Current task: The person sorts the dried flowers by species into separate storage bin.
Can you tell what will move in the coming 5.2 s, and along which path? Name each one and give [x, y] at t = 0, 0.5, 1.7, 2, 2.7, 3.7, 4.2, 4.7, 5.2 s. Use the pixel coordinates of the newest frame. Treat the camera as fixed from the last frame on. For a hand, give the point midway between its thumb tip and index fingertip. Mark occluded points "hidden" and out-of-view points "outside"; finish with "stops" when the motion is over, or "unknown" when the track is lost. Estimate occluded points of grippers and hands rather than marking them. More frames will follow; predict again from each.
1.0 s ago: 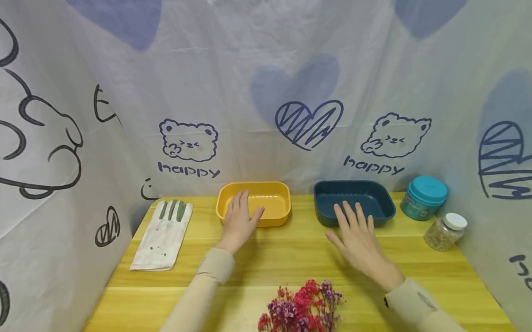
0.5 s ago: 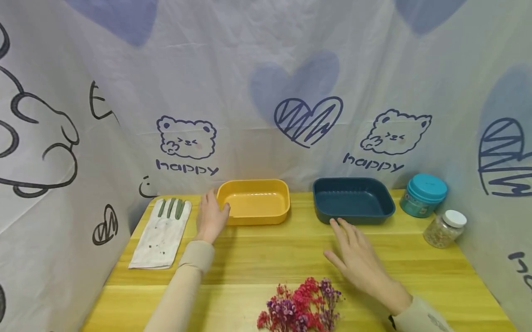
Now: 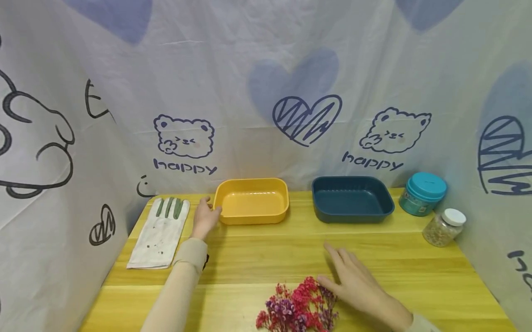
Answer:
purple dried flower sprig: [327, 307] [328, 304] [339, 279] [326, 255] [301, 221] [264, 196] [254, 193] [243, 197] [236, 198]
right hand: [315, 254] [315, 279] [320, 257] [310, 237] [293, 204] [267, 181] [260, 181] [248, 186] [239, 188]

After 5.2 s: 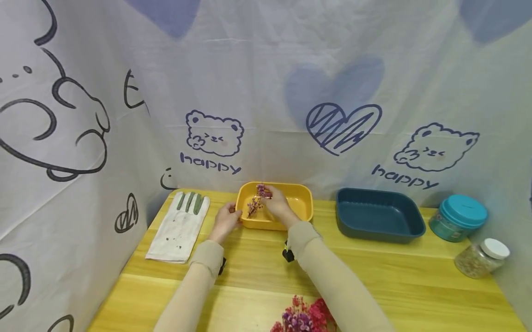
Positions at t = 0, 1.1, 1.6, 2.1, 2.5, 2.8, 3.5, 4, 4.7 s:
purple dried flower sprig: [297, 321] [297, 321] [297, 321] [297, 321] [297, 321] [297, 321] [299, 323] [301, 312] [304, 269]
right hand: [261, 190] [285, 190] [298, 222] [295, 263] [291, 302] [291, 315] [297, 321] [301, 300] [303, 253]

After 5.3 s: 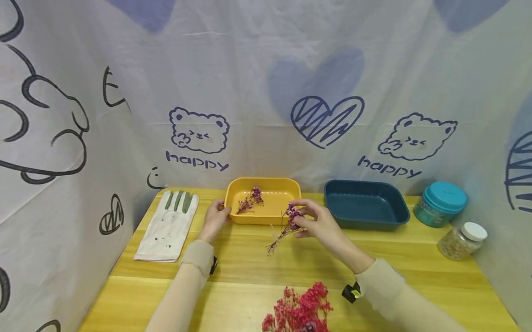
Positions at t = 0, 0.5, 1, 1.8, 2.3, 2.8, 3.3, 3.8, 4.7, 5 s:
purple dried flower sprig: [288, 226] [281, 207] [280, 200] [274, 195] [269, 199] [267, 200] stops
right hand: [289, 208] [286, 195] [286, 188] [277, 185] [271, 190] [268, 193] [266, 192] [268, 187] [285, 200] [293, 222]

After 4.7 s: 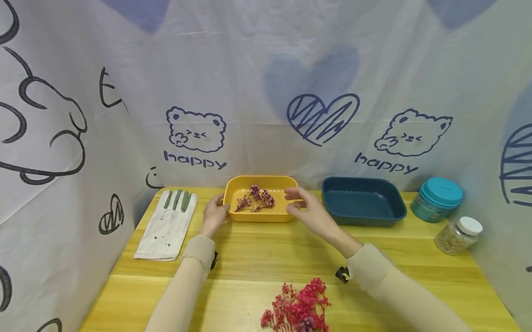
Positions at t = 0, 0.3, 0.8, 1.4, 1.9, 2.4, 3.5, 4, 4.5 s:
small purple dried flower sprig: [308, 324] [308, 324] [308, 324] [308, 324] [309, 325] [311, 327] [301, 255] [302, 230] [299, 198]
right hand: [283, 198] [290, 219] [292, 268] [294, 321] [295, 329] [302, 323] [299, 246] [300, 220] [296, 191]

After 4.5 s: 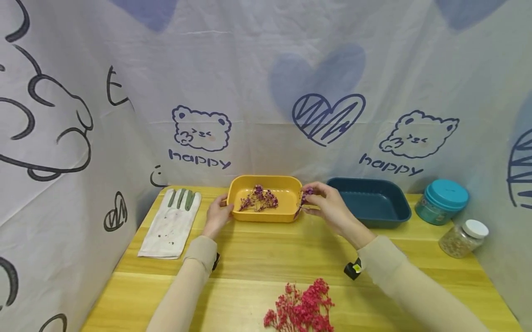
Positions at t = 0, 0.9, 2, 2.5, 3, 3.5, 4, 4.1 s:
small purple dried flower sprig: [303, 198] [293, 190] [283, 199] stops
left hand: [231, 197] [230, 197] [230, 197] [229, 196] [230, 181] [249, 184] [274, 214] [276, 226]
right hand: [300, 191] [288, 185] [282, 189] [286, 183] [316, 169] [371, 175] [395, 190] [396, 192]

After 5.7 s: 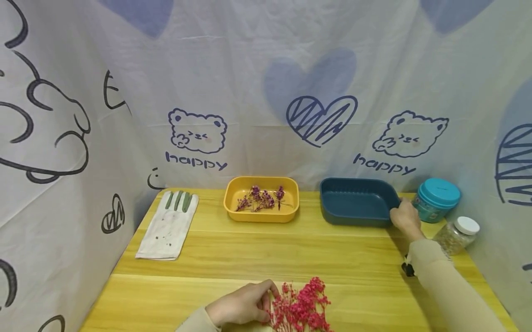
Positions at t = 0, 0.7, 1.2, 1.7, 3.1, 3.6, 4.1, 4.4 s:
red dried flower sprig: [282, 308] [278, 299] [277, 285] [285, 249] [325, 194] [330, 199] [330, 207] [331, 206]
left hand: [273, 302] [268, 291] [268, 280] [275, 245] [316, 185] [322, 185] [322, 178] [328, 193]
right hand: [391, 201] [391, 201] [388, 202] [383, 202] stops

